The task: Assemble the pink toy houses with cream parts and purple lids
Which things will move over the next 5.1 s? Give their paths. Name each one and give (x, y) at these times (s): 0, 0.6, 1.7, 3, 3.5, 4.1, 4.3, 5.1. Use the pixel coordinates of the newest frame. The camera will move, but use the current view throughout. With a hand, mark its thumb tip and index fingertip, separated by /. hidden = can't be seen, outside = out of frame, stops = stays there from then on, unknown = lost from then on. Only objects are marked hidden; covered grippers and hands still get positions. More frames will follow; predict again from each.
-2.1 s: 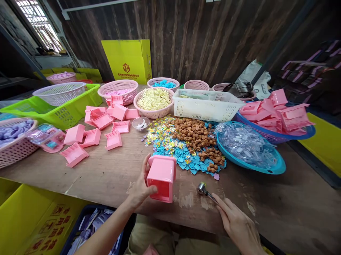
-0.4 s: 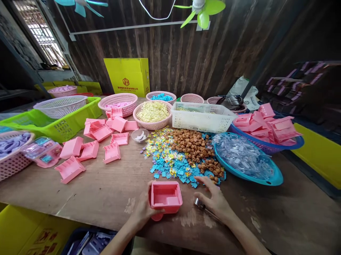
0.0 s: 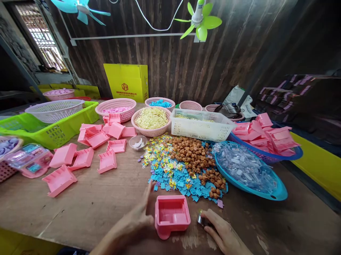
cream plastic parts frame: hidden hidden (172, 132) (181, 145) (180, 135) hidden hidden hidden
bunch of cream plastic frames: hidden hidden hidden hidden (195, 110) (198, 134) (203, 137) (203, 143)
right hand: (206, 226)/(199, 218) (189, 179)/(186, 180) (196, 131)/(196, 132) (178, 134)/(175, 129) (194, 105)/(194, 107) (200, 129)/(196, 128) (205, 132)/(201, 130) (206, 138)/(203, 138)

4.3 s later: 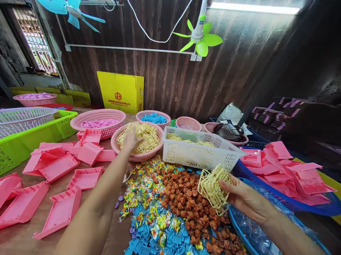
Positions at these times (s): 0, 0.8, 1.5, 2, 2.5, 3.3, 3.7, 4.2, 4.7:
bunch of cream plastic frames: (215, 188) (215, 199) (222, 207) (201, 218) (164, 213) (163, 218) (163, 218) (163, 218) (159, 203)
bunch of cream plastic accessory frames: hidden hidden (135, 138) (136, 182) (120, 210) stops
left hand: (147, 141)/(136, 127) (143, 152)/(145, 141) (140, 135)/(133, 132) (133, 176)/(132, 171) (124, 201)/(117, 196) (158, 237)/(155, 203) (150, 234)/(146, 204) (137, 219)/(141, 203) (133, 244)/(142, 222)
right hand: (218, 180)/(208, 169) (218, 190)/(211, 181) (223, 197)/(215, 185) (194, 207)/(193, 194) (153, 208)/(158, 193) (180, 172)/(181, 160) (202, 162)/(199, 157) (171, 194)/(166, 179) (166, 188)/(168, 185)

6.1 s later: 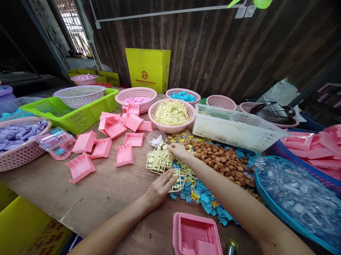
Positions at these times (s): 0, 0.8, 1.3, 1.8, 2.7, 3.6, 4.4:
white rectangular basket: (237, 129) (237, 129) (237, 129) (237, 129) (237, 129) (239, 127) (242, 123)
bunch of cream plastic frames: (175, 178) (184, 165) (180, 163) (184, 163) (180, 164) (187, 161) (187, 161)
cream plastic parts frame: hidden hidden hidden (198, 162) (217, 161) (230, 161) (230, 161)
left hand: (167, 185)/(178, 177) (178, 172)/(176, 168) (177, 172)/(171, 163) (176, 170)/(170, 162) (178, 163)/(175, 162) (194, 173)/(194, 153) (218, 151)/(219, 138)
right hand: (167, 147)/(168, 150) (196, 158)/(199, 162) (191, 154)/(189, 155) (201, 160)/(204, 164) (219, 157)/(220, 163) (240, 134)/(237, 133) (224, 138)/(232, 129)

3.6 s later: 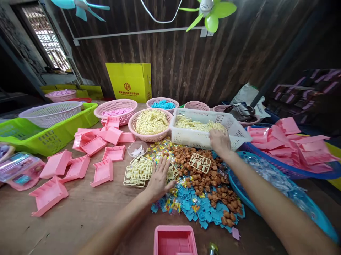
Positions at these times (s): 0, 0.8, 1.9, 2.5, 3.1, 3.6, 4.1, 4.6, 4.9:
left hand: (174, 180)/(171, 159) (194, 154)/(194, 141) (196, 157)/(195, 142) (198, 157)/(195, 142) (188, 150)/(194, 142) (198, 154)/(194, 141) (199, 157)/(195, 141) stops
right hand: (211, 136)/(208, 134) (200, 140)/(206, 131) (223, 121)/(228, 114) (225, 126)/(226, 124) (212, 165)/(198, 162) (201, 149)/(201, 149) (182, 120)/(186, 112) (180, 121)/(181, 119) (186, 116)/(185, 113)

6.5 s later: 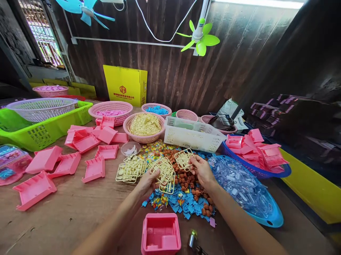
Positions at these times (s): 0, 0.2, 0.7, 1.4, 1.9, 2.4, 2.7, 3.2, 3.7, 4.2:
small stack of cream plastic frames: (164, 174) (161, 175) (161, 177) (160, 184) (166, 188) (165, 191) (163, 184) (158, 177) (158, 177) (150, 182)
left hand: (163, 170)/(161, 167) (160, 171)/(158, 168) (161, 173)/(159, 171) (164, 186)/(162, 175) (169, 188)/(170, 177) (168, 196)/(172, 190) (160, 175)/(163, 175) (161, 165)/(159, 165) (161, 157)/(160, 161) (146, 178)/(144, 187)
right hand: (188, 156)/(190, 161) (195, 155)/(194, 160) (189, 166)/(189, 160) (193, 155)/(191, 155) (171, 168)/(172, 171) (168, 179)/(172, 183) (169, 172)/(174, 177) (193, 158)/(191, 154) (187, 164)/(185, 157) (188, 156)/(186, 157)

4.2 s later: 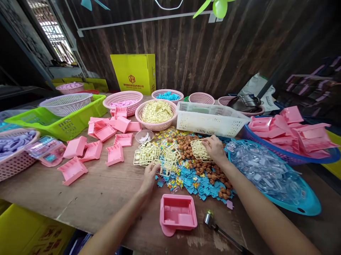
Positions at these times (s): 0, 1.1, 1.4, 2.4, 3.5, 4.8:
bunch of cream plastic accessory frames: (147, 154) (143, 160) stops
small stack of cream plastic frames: (164, 166) (186, 168) (177, 174) (185, 171) (198, 183) (208, 191)
small clear bowl of white pieces: (144, 137) (144, 137) (144, 137) (144, 137) (138, 183) (138, 180)
left hand: (160, 163)/(159, 171) (165, 154)/(163, 161) (173, 161)/(169, 170) (144, 142)/(145, 141) (136, 193)/(139, 185) (147, 180)/(145, 180)
right hand: (203, 142)/(201, 142) (190, 159)/(192, 165) (182, 161)/(185, 167) (184, 171)/(182, 165) (195, 183)/(193, 177) (207, 191)/(204, 183)

